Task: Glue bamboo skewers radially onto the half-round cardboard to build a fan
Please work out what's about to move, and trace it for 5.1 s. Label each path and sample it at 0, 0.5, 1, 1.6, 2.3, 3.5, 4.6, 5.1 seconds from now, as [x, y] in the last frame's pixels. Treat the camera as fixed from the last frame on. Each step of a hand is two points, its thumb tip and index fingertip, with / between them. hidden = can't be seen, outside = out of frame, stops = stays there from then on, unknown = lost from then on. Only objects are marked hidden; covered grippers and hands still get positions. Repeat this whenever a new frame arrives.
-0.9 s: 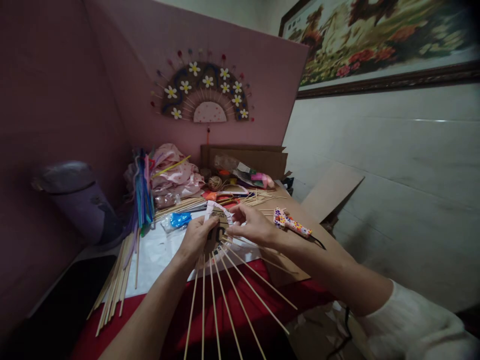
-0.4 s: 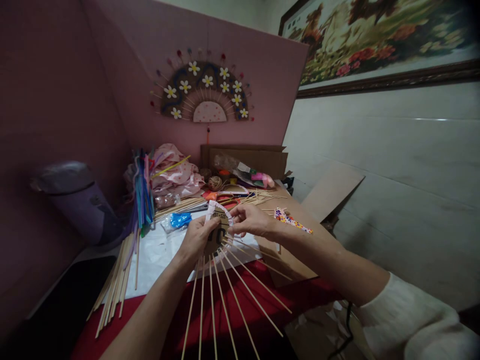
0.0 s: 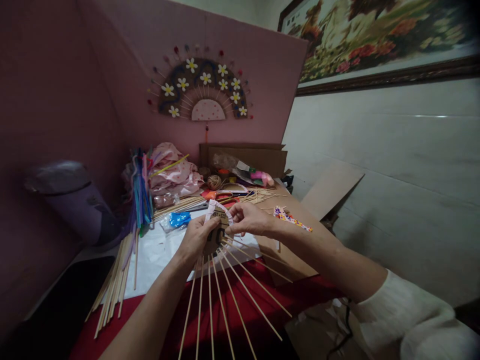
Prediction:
half-round cardboard fan with bamboo skewers: [217, 239] [216, 239] [217, 239] [215, 239] [215, 239] [216, 239] [218, 236] [211, 230]
left hand: [222, 217]/[222, 224] [221, 218]/[221, 224] [220, 217]/[220, 223] [219, 216]/[217, 225] [220, 218]/[217, 226] [218, 214]/[219, 225] [226, 226]/[221, 218] [220, 221]/[213, 214]
right hand: [228, 233]/[229, 223] [225, 231]/[228, 221] [227, 233]/[226, 225] [231, 239]/[226, 229] [229, 235]/[233, 238] [238, 229]/[236, 242] [241, 237]/[242, 245] [260, 194]/[254, 204]

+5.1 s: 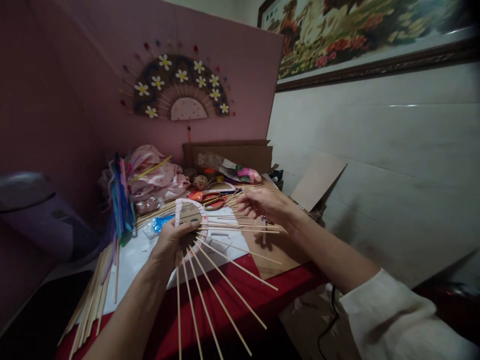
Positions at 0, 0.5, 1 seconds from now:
left hand: [202, 223]/[196, 217] [191, 218]/[186, 213] [194, 217]/[188, 213]
right hand: [242, 192]/[237, 203] [266, 204]/[256, 215] [260, 212]/[259, 220]

